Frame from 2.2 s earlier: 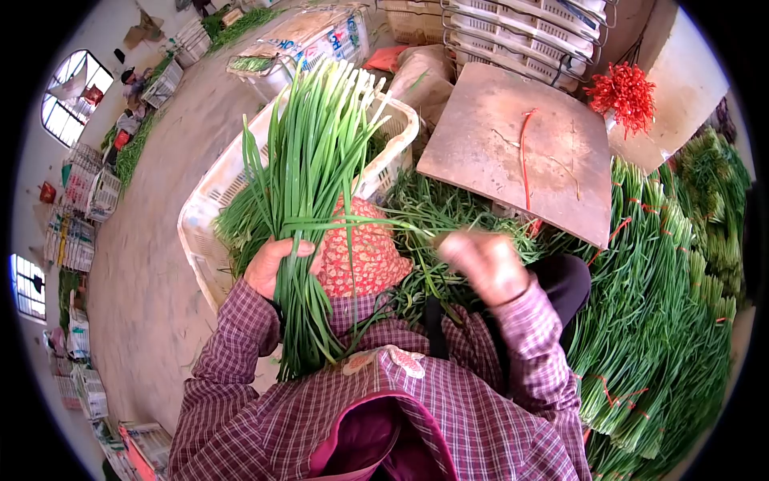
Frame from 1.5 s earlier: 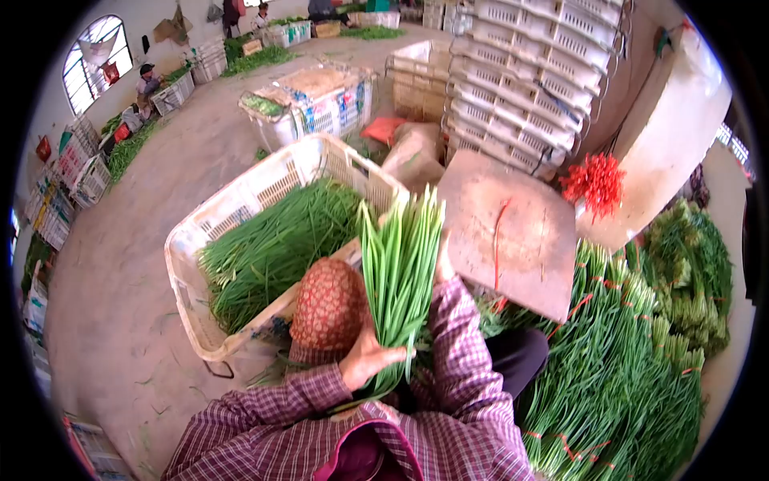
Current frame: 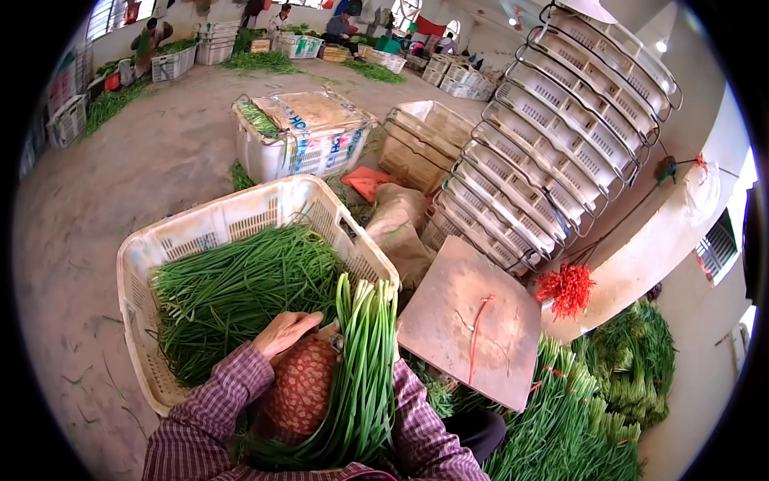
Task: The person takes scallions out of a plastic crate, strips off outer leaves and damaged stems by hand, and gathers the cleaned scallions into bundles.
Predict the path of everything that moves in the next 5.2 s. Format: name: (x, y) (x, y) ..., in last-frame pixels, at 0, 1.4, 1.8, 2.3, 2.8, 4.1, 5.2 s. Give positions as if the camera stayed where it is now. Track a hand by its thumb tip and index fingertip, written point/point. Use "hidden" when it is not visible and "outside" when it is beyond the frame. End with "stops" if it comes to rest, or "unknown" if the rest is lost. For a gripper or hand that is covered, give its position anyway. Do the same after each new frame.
bunch of scallions: (364, 367) (372, 367) (357, 355) (359, 358) (374, 373) (370, 422) (330, 421)
left hand: (317, 315)/(314, 321) (353, 282)/(370, 287) (372, 301)/(370, 277) (368, 315)/(361, 284) (384, 324)/(386, 302) (358, 299)/(375, 283) (309, 348)/(343, 300)
right hand: (404, 320)/(345, 312) (403, 317)/(374, 317) (357, 316)/(366, 289) (366, 300)/(371, 282) (390, 305)/(387, 289) (558, 318)/(552, 305) (341, 390)/(345, 364)

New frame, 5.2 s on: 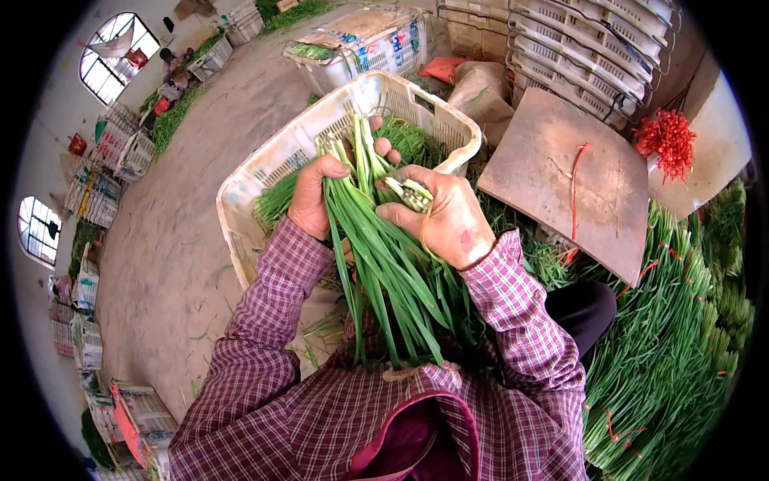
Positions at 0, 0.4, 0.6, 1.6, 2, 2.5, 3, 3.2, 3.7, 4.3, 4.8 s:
bunch of scallions: (382, 253) (389, 254) (396, 255) (393, 256) (423, 258) (422, 264) (419, 267) (418, 268) (407, 265) (405, 265) (395, 272)
left hand: (342, 167)/(379, 124) (353, 167)/(389, 126) (356, 174)/(390, 130) (365, 154)/(385, 137) (401, 172)/(421, 160) (411, 200)/(434, 174) (404, 194)/(424, 182) (406, 195)/(422, 186) (387, 199)/(410, 174) (377, 205)/(407, 163) (376, 204)/(403, 175)
right hand: (387, 212)/(392, 186) (388, 216)/(395, 203) (404, 209)/(406, 211) (475, 134)/(469, 136) (407, 149)/(425, 126) (462, 94)/(413, 117) (420, 165)/(421, 149) (405, 168)/(409, 143) (503, 152)/(511, 136) (430, 232)/(413, 221) (425, 233)/(410, 237)

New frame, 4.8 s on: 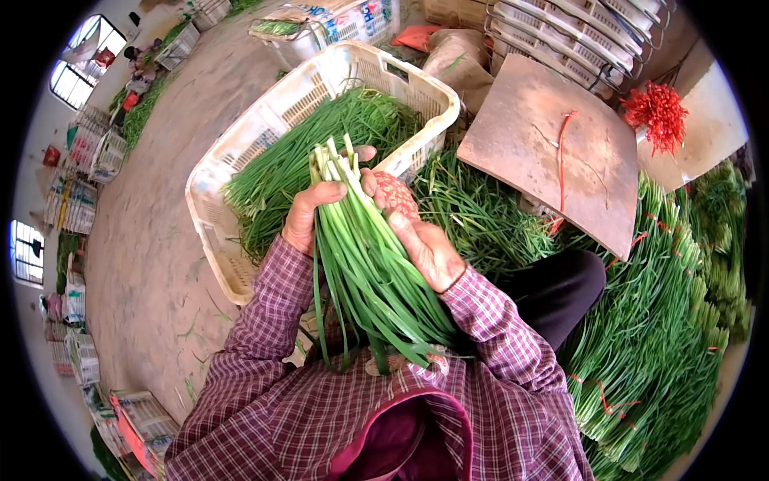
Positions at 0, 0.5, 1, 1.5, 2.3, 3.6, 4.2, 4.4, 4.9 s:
bunch of scallions: (367, 259) (367, 254) (368, 254) (373, 256) (367, 252) (339, 209) (230, 100) (205, 98) (176, 52)
left hand: (338, 185)/(370, 150) (332, 195)/(378, 140) (329, 194)/(369, 140) (334, 200)/(380, 141) (323, 170)/(381, 142) (248, 121)/(270, 95) unknown
right hand: (398, 213)/(383, 216) (385, 219)/(373, 211) (403, 210)/(416, 206) (440, 159)/(449, 156) (368, 205)/(385, 195) (696, 109)/(683, 88) (496, 158)/(501, 154) (455, 81)/(456, 47) (370, 38)/(381, 36)

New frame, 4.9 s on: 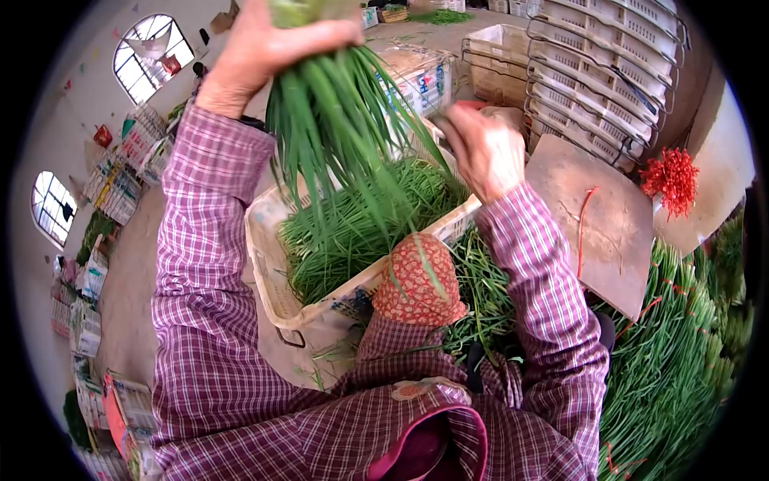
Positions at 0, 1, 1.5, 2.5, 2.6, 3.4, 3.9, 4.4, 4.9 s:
bunch of scallions: (330, 108) (400, 278) (402, 272) (392, 270) (392, 268) (395, 269) (406, 263) stops
left hand: (358, 33)/outside (481, 360)/(478, 359) (466, 353)/(465, 349) (468, 361)/(464, 360) (465, 358)/(463, 355) (464, 356)/(462, 350) (467, 360)/(461, 357) (470, 369)/(464, 364) (462, 352)/(461, 353)
right hand: (441, 126)/(447, 125) (448, 295)/(448, 287) (479, 271)/(477, 273) (423, 244)/(421, 240) (425, 243)/(426, 238) (426, 240)/(435, 237) (492, 231)/(495, 231) (534, 278)/(535, 269) (484, 257)/(483, 259)

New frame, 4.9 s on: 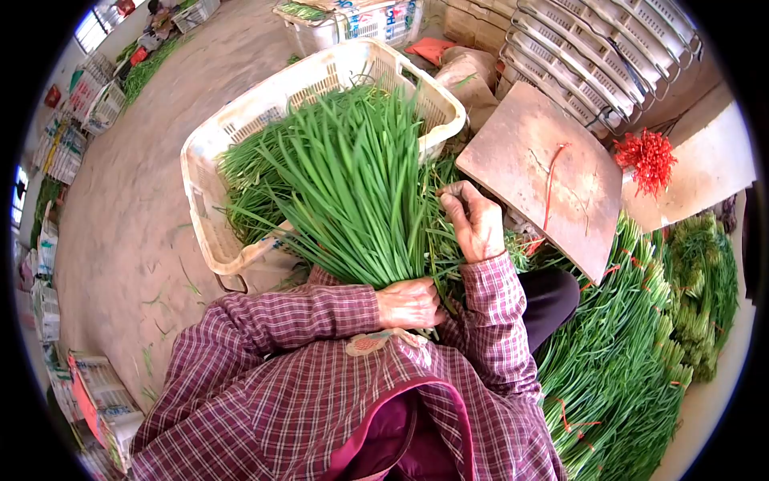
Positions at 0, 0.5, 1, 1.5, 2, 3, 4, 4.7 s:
bunch of scallions: (361, 198) (387, 47) (561, 27) (722, 184) (615, 168) (593, 179) (564, 180) (565, 180)
left hand: (420, 301)/(418, 302) outside unknown
right hand: (451, 198)/(449, 199) (528, 178)/(558, 126) (478, 96)/(644, 21) unknown

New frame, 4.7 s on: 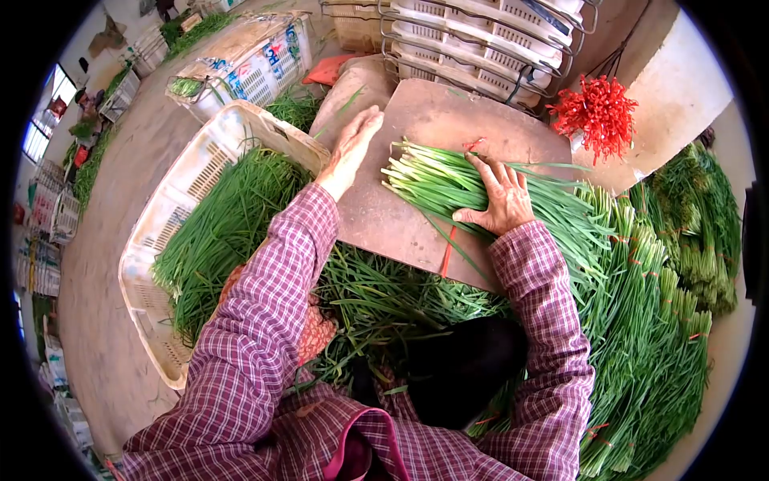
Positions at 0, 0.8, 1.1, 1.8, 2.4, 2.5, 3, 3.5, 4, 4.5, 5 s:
white plastic crate of scallions: hidden (208, 243) (205, 252) (171, 271) (168, 275) (168, 275) (168, 275) (169, 277) (170, 274) (174, 272) (175, 263)
handful of untrimmed scallions: hidden hidden hidden (173, 238) (179, 245) (179, 240) (180, 247) (179, 251) (190, 260) (181, 249) (166, 217)
left hand: (393, 122)/(388, 110) (140, 263)/(132, 258) (151, 320)/(144, 323) (147, 321)/(139, 323) (147, 321)/(140, 322) (147, 321)/(140, 323) (146, 321)/(139, 323) (146, 321)/(139, 322) (146, 320)/(139, 323) (147, 320)/(140, 321) (149, 303)/(125, 289)
right hand: (452, 222)/(470, 155) (402, 195)/(414, 135) (204, 225)/(194, 193) (167, 262)/(158, 246) (171, 270)/(170, 253) (170, 263)/(168, 245) (180, 275)/(166, 261) (176, 277)/(170, 262) (192, 288)/(176, 274) (181, 272)/(175, 255) (156, 235)/(155, 211)

